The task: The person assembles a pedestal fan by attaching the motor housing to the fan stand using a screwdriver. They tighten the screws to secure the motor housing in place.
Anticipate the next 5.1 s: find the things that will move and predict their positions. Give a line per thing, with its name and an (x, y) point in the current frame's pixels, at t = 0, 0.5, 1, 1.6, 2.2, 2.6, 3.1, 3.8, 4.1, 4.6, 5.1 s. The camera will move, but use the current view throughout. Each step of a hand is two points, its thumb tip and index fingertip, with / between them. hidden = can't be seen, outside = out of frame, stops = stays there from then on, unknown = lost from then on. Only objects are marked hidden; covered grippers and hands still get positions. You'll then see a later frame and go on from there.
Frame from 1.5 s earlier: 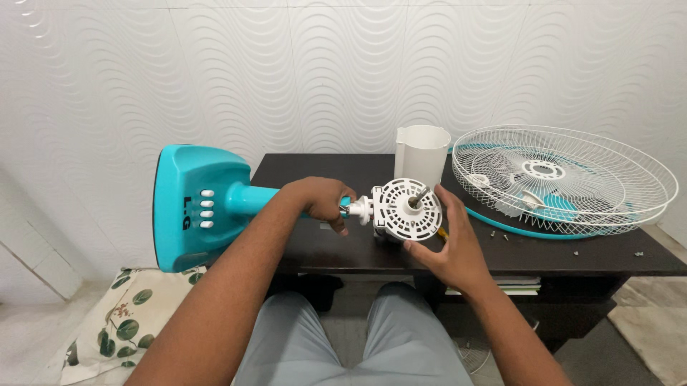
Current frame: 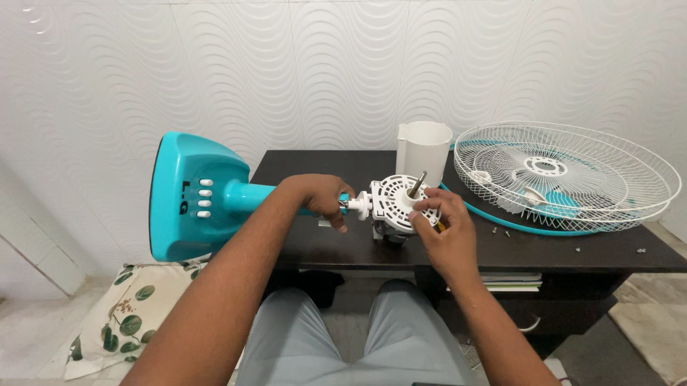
yellow-handled screwdriver: (440, 227) hidden hidden (445, 229) (460, 178) (452, 178) (435, 174) (432, 174) stops
right hand: (413, 215)/(416, 209) (413, 214)/(413, 206) (408, 213)/(417, 219) (446, 229)/(453, 228) (456, 176)/(460, 161) (454, 177)/(471, 146) (442, 165)/(439, 138) (427, 159)/(426, 147) (430, 153)/(435, 139) (433, 160)/(426, 148) (428, 154)/(429, 142)

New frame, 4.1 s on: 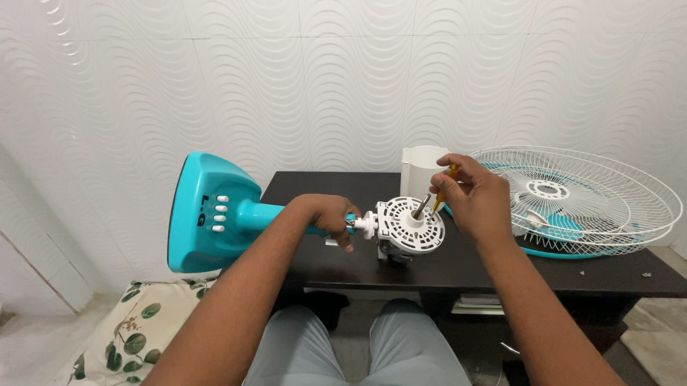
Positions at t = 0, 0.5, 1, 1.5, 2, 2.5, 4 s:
yellow-handled screwdriver: (441, 195) (438, 196) (438, 194) (457, 201) (437, 211) (434, 213) (424, 210)
right hand: (437, 178)/(441, 164) (440, 184)/(432, 173) (435, 179)/(436, 167) (482, 168)/(473, 164) (448, 188)/(445, 176) (444, 190)/(441, 178) (422, 192)/(424, 178)

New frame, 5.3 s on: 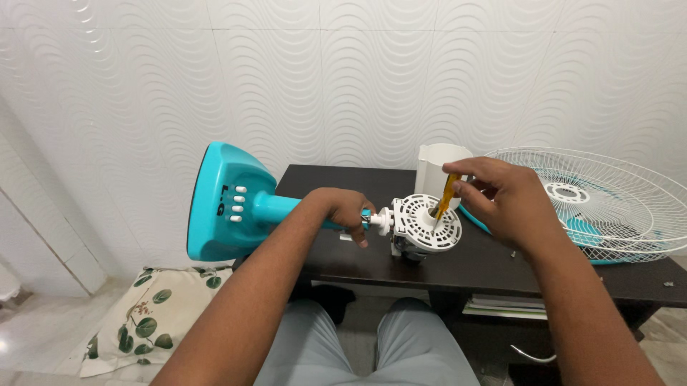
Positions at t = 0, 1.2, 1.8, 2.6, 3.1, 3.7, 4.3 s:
teal fan stand with white motor housing: (276, 209) (276, 210) (279, 214) (295, 228) stops
yellow-handled screwdriver: (445, 199) (449, 203) (459, 236) (450, 275) (445, 276) stops
right hand: (455, 191)/(447, 173) (457, 187)/(458, 175) (471, 250)/(462, 234) (454, 277)/(449, 280) (449, 284)/(450, 286) (444, 282)/(441, 292) (445, 293)/(447, 270)

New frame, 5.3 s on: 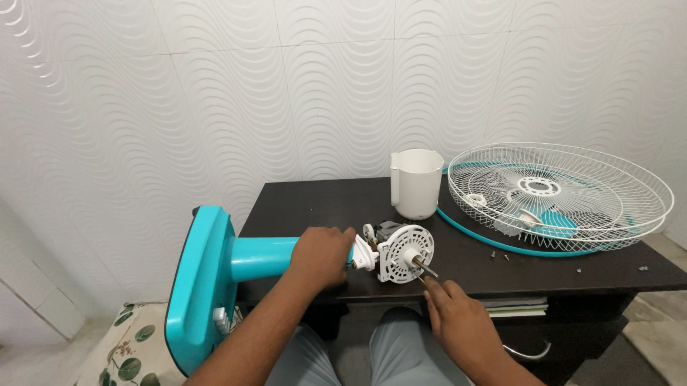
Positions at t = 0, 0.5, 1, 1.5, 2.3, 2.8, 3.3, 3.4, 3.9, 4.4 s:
teal fan stand with white motor housing: (264, 256) (265, 256) (265, 256) (265, 256) (264, 254) (262, 252) (255, 241) (253, 239) stops
yellow-handled screwdriver: (423, 282) (424, 281) (423, 280) (422, 280) (422, 278) (418, 279) (434, 277) (444, 274) (455, 255) (445, 252)
right hand: (425, 298)/(427, 276) (428, 299)/(427, 277) (429, 301)/(428, 276) (425, 294)/(422, 277) (427, 291)/(426, 278) (420, 278)/(421, 293) (446, 283)/(435, 283) (456, 276)/(446, 268) (460, 267)/(459, 252) (447, 256)/(445, 242)

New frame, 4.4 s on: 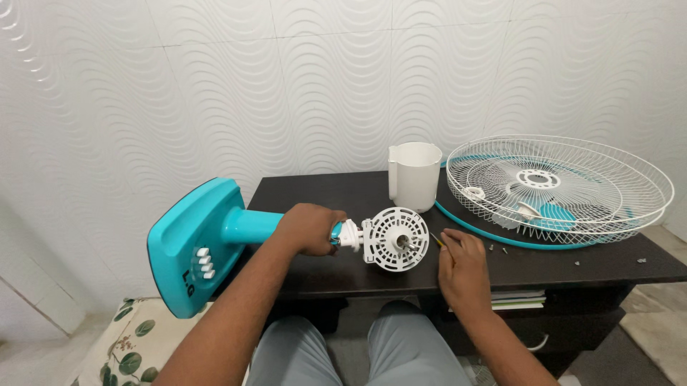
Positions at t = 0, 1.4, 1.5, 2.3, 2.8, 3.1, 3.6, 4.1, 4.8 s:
yellow-handled screwdriver: (442, 246) (450, 261) stops
small metal screw: (492, 247) hidden hidden hidden hidden (491, 247) (493, 243) (398, 234) (377, 233)
left hand: (333, 255)/(339, 228) (331, 251)/(340, 221) (331, 251)/(340, 222) (333, 247)/(340, 218) (333, 245)/(342, 215) (332, 245)/(342, 217) (330, 242)/(340, 216) stops
right hand: (444, 248)/(442, 234) (488, 245)/(497, 248) (488, 242)/(499, 252) (483, 248)/(492, 246) (492, 250)/(496, 243) (491, 248)/(495, 240) (494, 248)/(497, 239) (401, 243)/(405, 233) (380, 239)/(382, 230)

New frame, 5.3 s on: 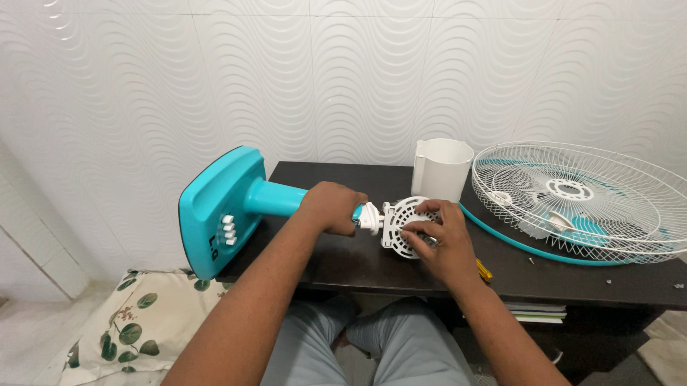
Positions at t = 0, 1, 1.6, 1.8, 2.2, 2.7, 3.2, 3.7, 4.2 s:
yellow-handled screwdriver: (483, 271) (483, 271) (483, 271) (483, 271) (483, 271) (483, 271) (483, 271) (481, 239) (445, 258)
right hand: (403, 238)/(408, 228) (408, 235)/(410, 227) (407, 235)/(411, 228) (407, 235)/(410, 228) (406, 235)/(411, 229) (407, 237)/(409, 228) (464, 255)/(463, 224) (484, 243)/(488, 241) (437, 252)/(441, 245)

